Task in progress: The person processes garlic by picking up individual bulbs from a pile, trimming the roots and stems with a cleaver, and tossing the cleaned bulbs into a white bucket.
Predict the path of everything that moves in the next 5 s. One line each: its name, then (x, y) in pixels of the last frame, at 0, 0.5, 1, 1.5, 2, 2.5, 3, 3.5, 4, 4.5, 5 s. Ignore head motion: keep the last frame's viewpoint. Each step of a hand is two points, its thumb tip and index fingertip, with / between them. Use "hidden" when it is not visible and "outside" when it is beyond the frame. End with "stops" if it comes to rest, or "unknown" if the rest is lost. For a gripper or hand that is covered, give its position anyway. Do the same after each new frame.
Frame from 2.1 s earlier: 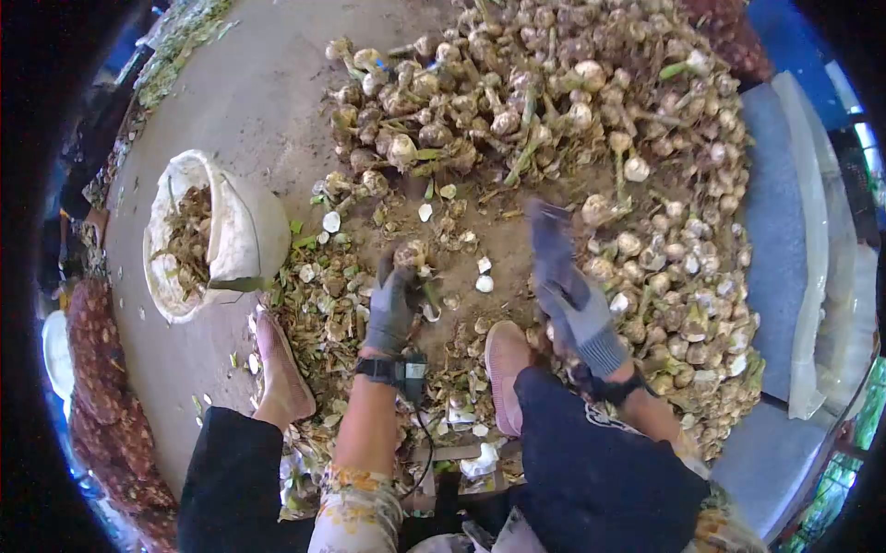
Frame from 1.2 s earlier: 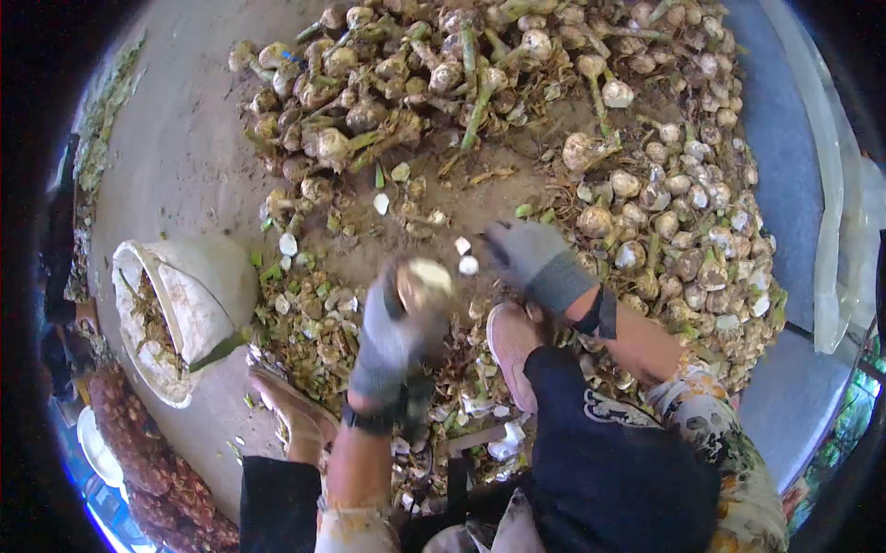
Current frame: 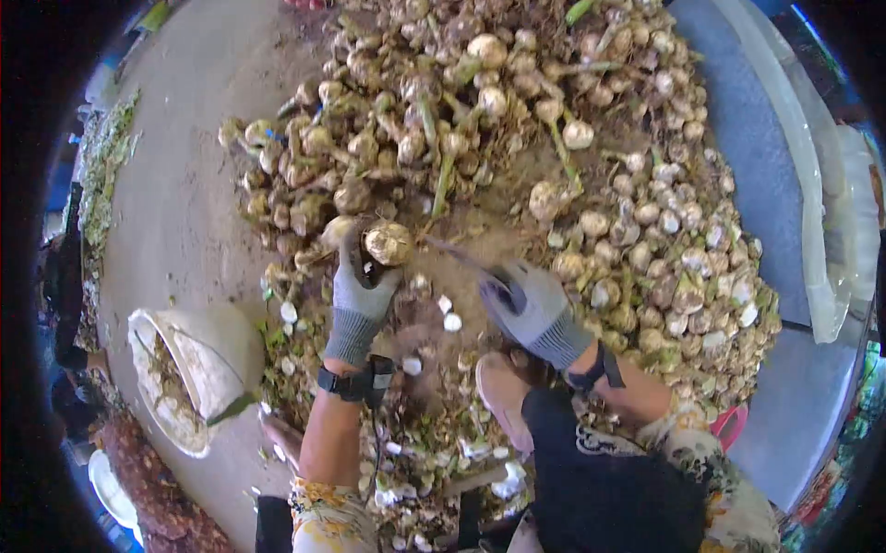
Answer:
steel cleaver: (457, 256) (401, 329) (479, 238) (516, 259) (406, 348) (437, 322) (463, 301) (485, 282) (398, 315) (408, 325) (493, 246)
pale garlic bulb: (388, 243) (399, 297) (373, 294) hidden hidden hidden hidden hidden hidden hidden hidden
garlic bulb with green stem: (342, 232) (436, 278) (436, 278) (431, 282) (406, 323) (430, 385) (429, 313) hidden hidden hidden hidden
garlic bulb with green stem: hidden (383, 250) (383, 250) (383, 250) (383, 250) (383, 250) (383, 250) (373, 209) (399, 284) (408, 306) (408, 304)
left hand: (396, 263)/(363, 215) (429, 331)/(383, 277) (417, 303)/(383, 267) (441, 301)/(414, 267) (426, 367)/(400, 318) (423, 372)/(417, 341) (475, 350)/(433, 285) (388, 214)/(349, 209) (428, 316)/(386, 260) (432, 331)/(400, 289) (445, 321)/(408, 275)
right hand: (487, 300)/(491, 274) (461, 328)/(449, 302) (482, 301)/(484, 290) (517, 304)/(517, 299) (468, 359)/(453, 326) (472, 332)/(477, 310) (463, 344)/(465, 326) (491, 326)/(493, 313) (463, 317)/(449, 286) (459, 327)/(455, 299) (489, 313)/(487, 300)

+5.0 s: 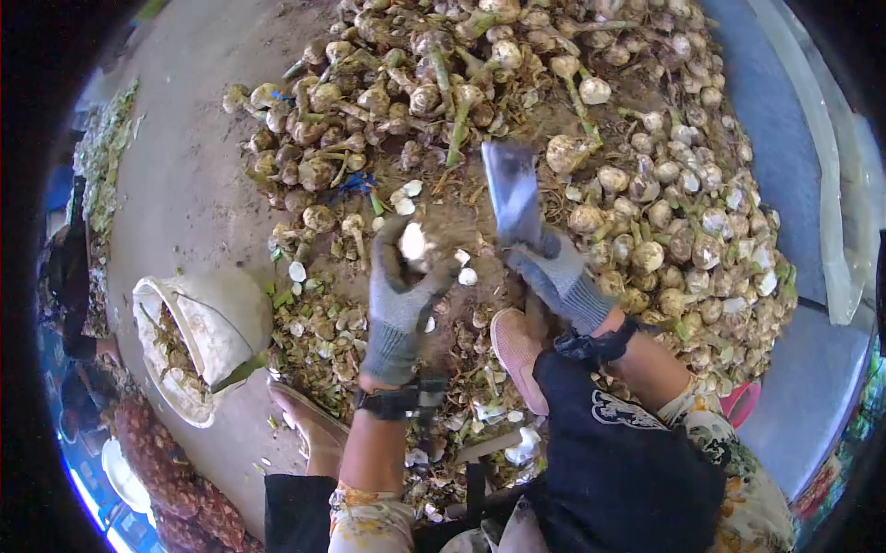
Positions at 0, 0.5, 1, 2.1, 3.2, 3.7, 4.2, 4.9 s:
steel cleaver: (511, 191) (509, 220) (487, 226) hidden (397, 273) (457, 248) (504, 231) (385, 266)
dirty garlic bulb: (320, 218) (320, 218) (320, 218) (412, 300) hidden hidden hidden hidden
dirty garlic bulb: hidden hidden hidden (350, 239) (391, 251) (430, 299) (685, 273) hidden
brownish garlic bulb: hidden hidden hidden (312, 213) (312, 213) (312, 213) (312, 213) (382, 235)
left hand: (462, 263)/(422, 217) (360, 235)/(339, 214) (217, 278)/(220, 261) (419, 306)/(400, 274) (413, 285)/(378, 244) (437, 314)/(422, 273) (444, 204)/(383, 165) (412, 266)/(369, 218)
right hand: (507, 260)/(505, 249) (512, 265)/(512, 259) (497, 269)/(501, 254) (479, 268)/(478, 242) (457, 277)/(448, 247) (502, 264)/(503, 244) (508, 277)/(507, 270) (447, 267)/(438, 237)

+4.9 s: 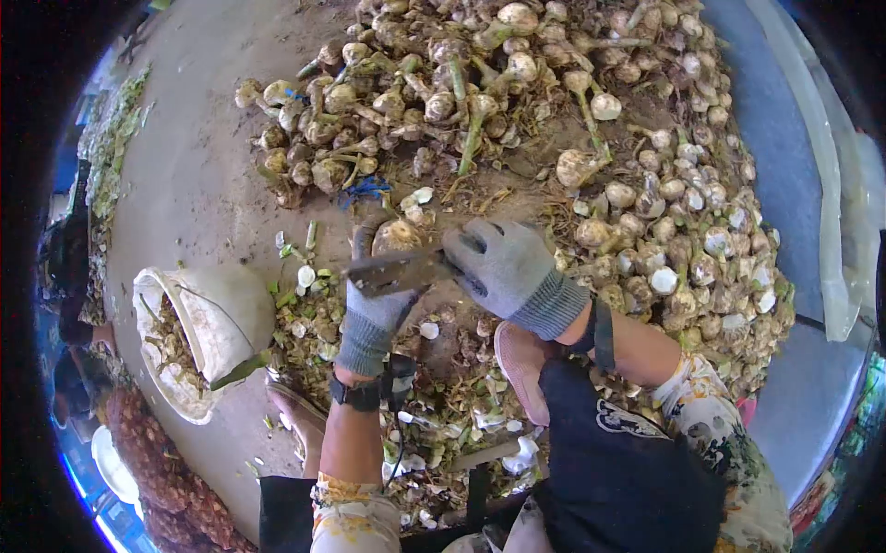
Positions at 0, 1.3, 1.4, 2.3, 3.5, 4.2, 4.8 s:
steel cleaver: (399, 271) (512, 245) (500, 257) (410, 300) (490, 241) (512, 246) (552, 228)
large garlic bulb: (330, 174) (330, 174) (338, 176) (419, 262) hidden hidden hidden
small garlic bulb: hidden hidden hidden hidden (352, 226) (430, 283) hidden
small brown garlic bulb: hidden hidden hidden (340, 268) (340, 268) (340, 268) (381, 276)
left hand: (425, 272)/(384, 222) (331, 187)/(312, 150) (342, 197)/(315, 159) (439, 306)/(398, 247) (354, 241)/(338, 206) (449, 302)/(420, 265) (379, 173)/(357, 149)
right hand: (461, 275)/(453, 246) (527, 288)/(527, 282) (512, 297)/(514, 294) (479, 299)/(466, 262) (499, 285)/(501, 266) (512, 262)/(517, 241) (547, 275)/(546, 278)

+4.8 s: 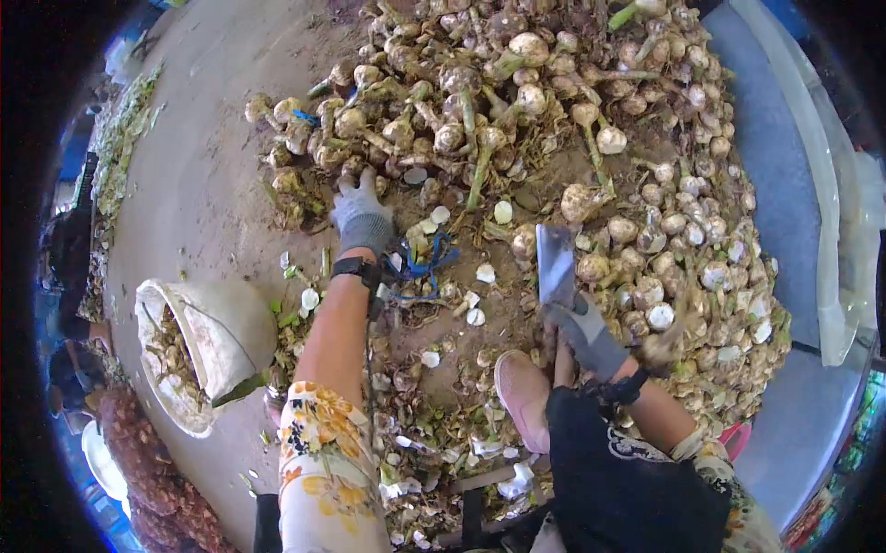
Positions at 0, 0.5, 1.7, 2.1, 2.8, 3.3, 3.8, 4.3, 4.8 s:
steel cleaver: (555, 265) (539, 275) (472, 286) (468, 289) (409, 344) (421, 359) (482, 256) (537, 247) (492, 251)
small brown garlic bulb: (389, 311) (409, 313) hidden hidden hidden hidden hidden hidden hidden
blue twine: (422, 263) (422, 263) (230, 333) (299, 347) stops
brownish garlic bulb: hidden hidden hidden hidden (403, 315) (422, 336) (393, 319) hidden hidden
large muddy garlic bulb: hidden hidden hidden hidden (288, 201) (288, 201) (288, 201) (275, 178) (376, 203)
left hand: (387, 202)/(366, 177) (417, 326)/(406, 287) (179, 398)/(157, 374) (253, 373)/(243, 348) (398, 359)/(387, 334) (441, 360)/(407, 322) (415, 331)/(389, 299) (318, 192)/(294, 166) (389, 231)/(367, 189)
right hand: (549, 312)/(547, 314) (532, 318)/(531, 316) (469, 341)/(466, 334) (466, 339)/(467, 336) (460, 351)/(449, 323) (485, 360)/(466, 335) (495, 309)/(502, 288) (537, 289)/(533, 287) (505, 290)/(507, 272)

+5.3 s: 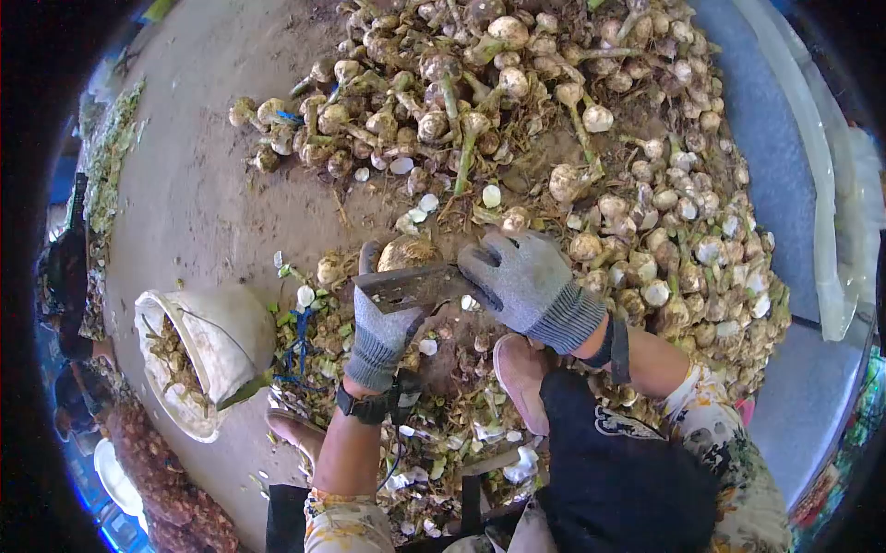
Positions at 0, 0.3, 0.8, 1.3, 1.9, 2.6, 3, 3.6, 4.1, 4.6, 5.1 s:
steel cleaver: (411, 289) (414, 311) (436, 269) (458, 230) (485, 265) (425, 308) (428, 301) (452, 310) (441, 285) (521, 211) (390, 258)
large muddy garlic bulb: (408, 259) (399, 289) (402, 268) hidden hidden hidden hidden hidden hidden hidden hidden
garlic bulb with thick stem: (332, 270) (332, 270) (332, 270) (358, 272) (433, 260) (428, 276) (436, 281) (428, 319) (552, 237) (662, 229) hidden
round garlic bulb: hidden hidden hidden hidden hidden hidden hidden hidden hidden (427, 137) (396, 228)
left hand: (438, 293)/(390, 238) (424, 315)/(397, 270) (462, 273)/(415, 225) (361, 287)/(337, 263) (439, 287)/(415, 241) (426, 317)/(411, 272) (440, 316)/(451, 312) (444, 332)/(427, 301) (571, 261)/(530, 176) (430, 149)/(416, 117) (419, 274)/(385, 226)
right hand: (481, 294)/(466, 258) (465, 302)/(451, 273) (467, 309)/(462, 295) (458, 284)/(456, 276) (482, 278)/(482, 246) (487, 316)/(475, 281) (491, 316)/(480, 279) (487, 321)/(479, 287) (479, 321)/(481, 304) (523, 252)/(523, 247) (466, 269)/(456, 223)

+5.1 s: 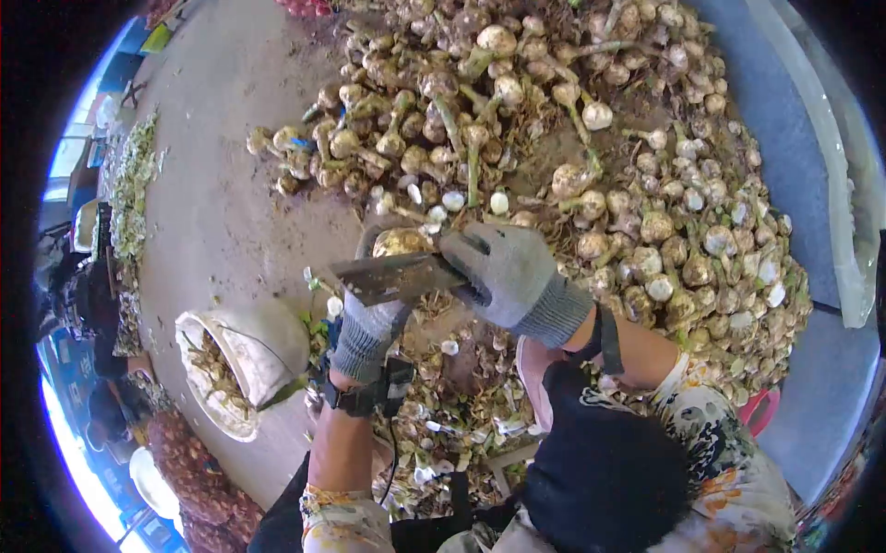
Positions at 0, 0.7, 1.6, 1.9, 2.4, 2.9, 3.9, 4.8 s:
steel cleaver: (392, 278) (450, 252) (414, 274) (437, 284) (465, 295) (480, 244) (490, 233) (484, 253)
round garlic bulb: (401, 247) (516, 231) hidden hidden hidden hidden hidden hidden
large pale garlic bulb: hidden hidden (412, 250) (438, 319) (600, 249) (672, 244) hidden hidden
small garlic bulb: hidden hidden hidden (366, 258) (366, 258) (382, 242) (407, 279) hidden
garlic bulb with pale stem: hidden hidden (441, 200) (441, 200) (441, 200) (441, 200) (441, 200) (445, 242)
left hand: (424, 287)/(393, 245) (545, 268)/(509, 196) (425, 279)/(391, 239) (440, 314)/(440, 280) (590, 298)/(551, 209) (398, 247)/(377, 227) (426, 289)/(401, 259) (454, 261)/(440, 224)
right hand: (459, 282)/(444, 244) (491, 299)/(492, 273) (469, 284)/(464, 253) (503, 267)/(507, 245) (497, 291)/(498, 287) (486, 285)/(498, 267) (504, 277)/(510, 252) (511, 278)/(513, 251)

